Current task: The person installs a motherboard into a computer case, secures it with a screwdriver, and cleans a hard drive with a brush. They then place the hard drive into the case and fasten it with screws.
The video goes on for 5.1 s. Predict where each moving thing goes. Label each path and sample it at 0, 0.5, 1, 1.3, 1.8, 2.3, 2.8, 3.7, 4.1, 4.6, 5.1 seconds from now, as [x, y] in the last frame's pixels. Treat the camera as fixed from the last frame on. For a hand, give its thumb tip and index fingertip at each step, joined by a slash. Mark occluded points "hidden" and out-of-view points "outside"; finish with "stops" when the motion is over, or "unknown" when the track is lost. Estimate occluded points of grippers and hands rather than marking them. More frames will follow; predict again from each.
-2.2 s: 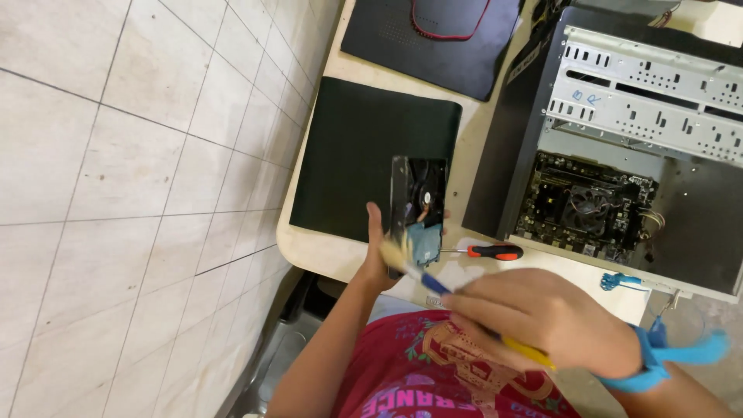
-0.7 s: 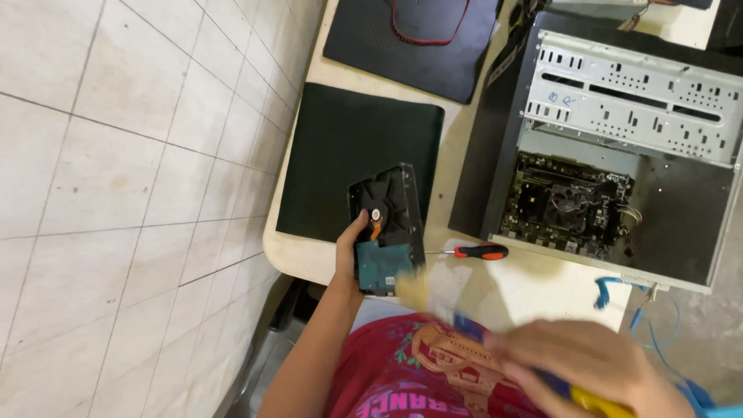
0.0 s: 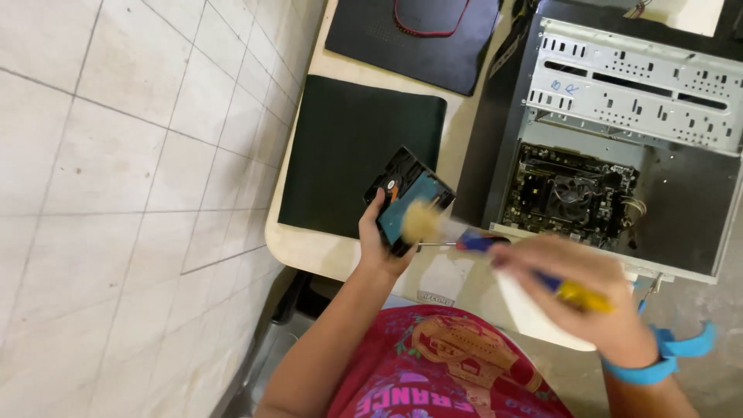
black hard drive with blue circuit board: [409, 200] [395, 194] [382, 205] [345, 213] [332, 224] [340, 228] [362, 235] [577, 236] [707, 249] [702, 232] [693, 215]
paintbrush with blue and yellow handle: [493, 253] [479, 244] [447, 233] [440, 177] [386, 180] stops
screwdriver with black and orange handle: [462, 245] [462, 245] [462, 245] [462, 245] [462, 245] [462, 245] [462, 245] outside outside outside outside
left hand: [383, 189]/[406, 188] [366, 185]/[392, 184] [353, 188]/[387, 195] [318, 197]/[349, 196] [288, 216]/[325, 205] [336, 215]/[312, 206] [348, 203]/[338, 207] [593, 190]/[549, 185] [738, 239]/[663, 188] outside/[698, 226] outside/[672, 207]
right hand: [513, 275]/[496, 251] [493, 276]/[486, 271] [448, 249]/[443, 241] [428, 192]/[430, 183] [416, 199]/[411, 185] [437, 191]/[435, 195] [447, 268]/[448, 268] [652, 332]/[628, 324] [714, 298]/[737, 299] outside [715, 303]/[720, 303]

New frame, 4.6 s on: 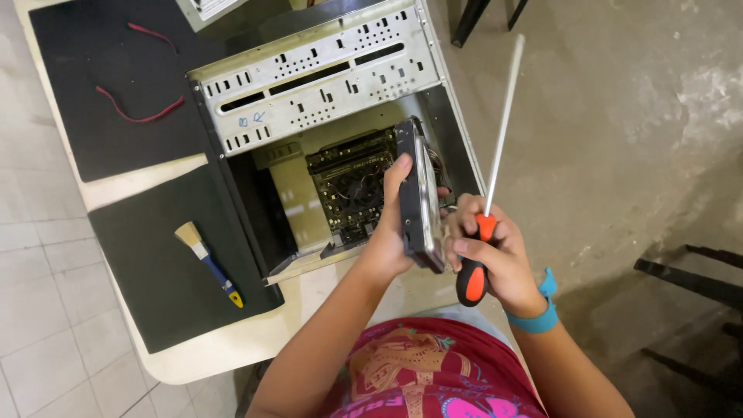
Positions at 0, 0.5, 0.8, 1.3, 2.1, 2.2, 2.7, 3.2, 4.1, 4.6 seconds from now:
black hard drive with blue circuit board: [419, 195] [405, 183] [399, 175] [417, 150] [404, 149] [402, 149] [406, 143] [399, 121] [403, 124] [405, 126]
screwdriver with black and orange handle: [485, 224] [483, 246] [478, 242] [499, 196] [441, 147] [437, 147] [443, 146] [443, 132] [337, 87] [342, 91]
left hand: [402, 159]/[437, 176] [382, 143]/[414, 167] [371, 134]/[412, 160] [439, 124]/[399, 136] [418, 110]/[385, 126] [414, 108]/[383, 123] [404, 113]/[385, 129] [416, 122]/[386, 128] [398, 105]/[401, 99] [405, 110]/[414, 109]
right hand: [451, 242]/[467, 230] [462, 254]/[473, 247] [456, 252]/[468, 246] [458, 199]/[482, 207] [425, 165]/[433, 156] [422, 164]/[428, 158] [424, 154]/[434, 153] [423, 135]/[434, 136] [341, 94]/[327, 78] [406, 138]/[421, 132]

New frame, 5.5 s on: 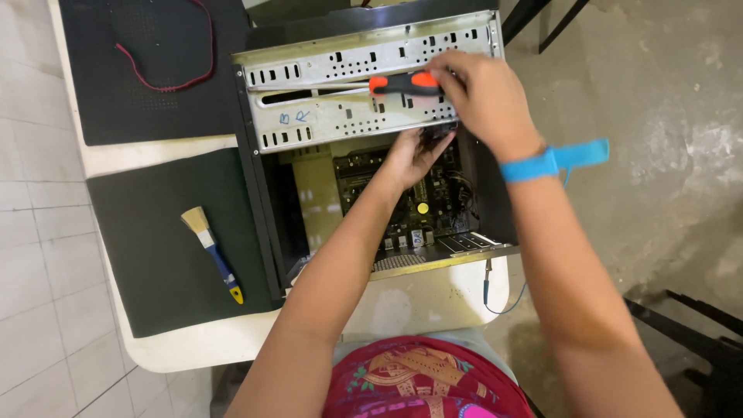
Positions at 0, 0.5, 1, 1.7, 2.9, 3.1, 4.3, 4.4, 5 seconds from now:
screwdriver with black and orange handle: [380, 85] [378, 76] [378, 76] [378, 76] [378, 76] [378, 76] [378, 76] [378, 76] [379, 69]
left hand: [429, 121]/[439, 115] [429, 111]/[436, 109] [418, 114]/[438, 119] [415, 110]/[433, 120] [418, 109]/[435, 124] [418, 108]/[435, 123] [418, 106]/[439, 121] [420, 106]/[440, 120] [425, 108]/[433, 102]
right hand: [442, 74]/[431, 73] [564, 108]/[559, 94] [538, 113]/[515, 129] [534, 121]/[520, 100] [454, 104]/[451, 101] [453, 106]/[448, 102] [454, 107]/[437, 90] [454, 112]/[443, 89] [421, 80]/[426, 44]

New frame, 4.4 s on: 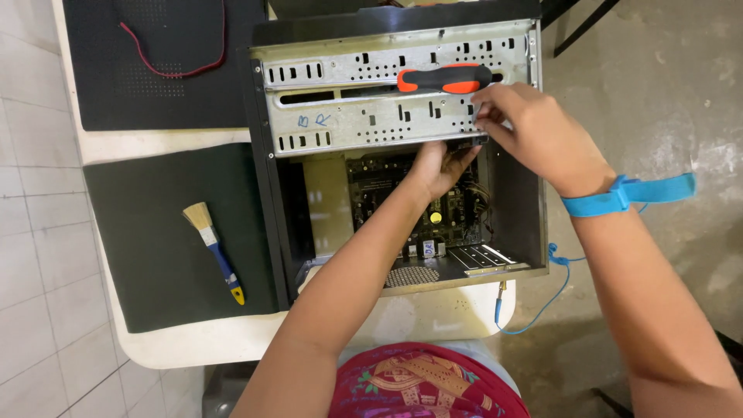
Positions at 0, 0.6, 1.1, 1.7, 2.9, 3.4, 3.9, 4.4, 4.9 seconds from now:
screwdriver with black and orange handle: [407, 81] [412, 75] [660, 62] [629, 54] [578, 45] [589, 49] [619, 52] [627, 19] [613, 59]
left hand: [444, 112]/[461, 127] [450, 115]/[458, 108] [452, 118]/[465, 121] [449, 121]/[460, 123] [454, 121]/[462, 120] [453, 120]/[461, 118] stops
right hand: [486, 125]/[477, 101] [459, 91]/[469, 53] outside outside outside outside [689, 18]/outside outside outside

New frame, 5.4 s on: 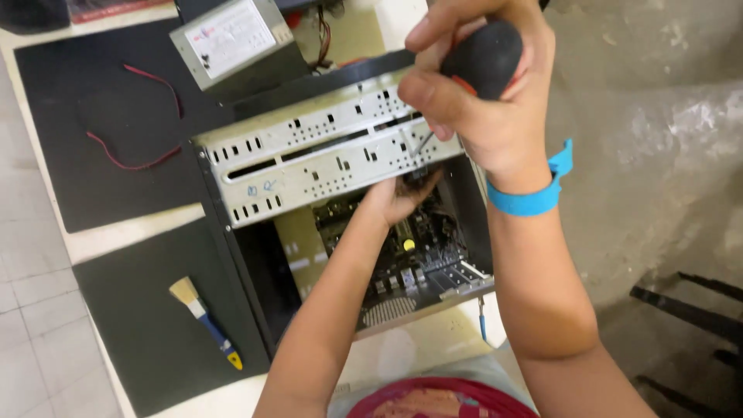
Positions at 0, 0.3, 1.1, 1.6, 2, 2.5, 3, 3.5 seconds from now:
screwdriver with black and orange handle: [462, 87] [464, 92] [470, 66] [446, 109] [451, 86] [491, 97] [449, 91] [432, 94]
small metal screw: [413, 154] [418, 150] [417, 151] [414, 151] [412, 151] [414, 148] [417, 144] [409, 138]
left hand: [407, 142]/[419, 147] [413, 146]/[415, 145] [415, 152]/[416, 148] [415, 155]/[420, 154] [416, 150]/[418, 151] [419, 139]/[415, 136] [418, 144]/[418, 144] [414, 137]/[413, 134]
right hand: [396, 68]/[423, 45] [497, 44]/[419, 43] outside/[471, 88] [419, 35]/[374, 87] outside/[487, 17] [450, 36]/[442, 70] [419, 18]/[398, 73] [423, 72]/[362, 78]

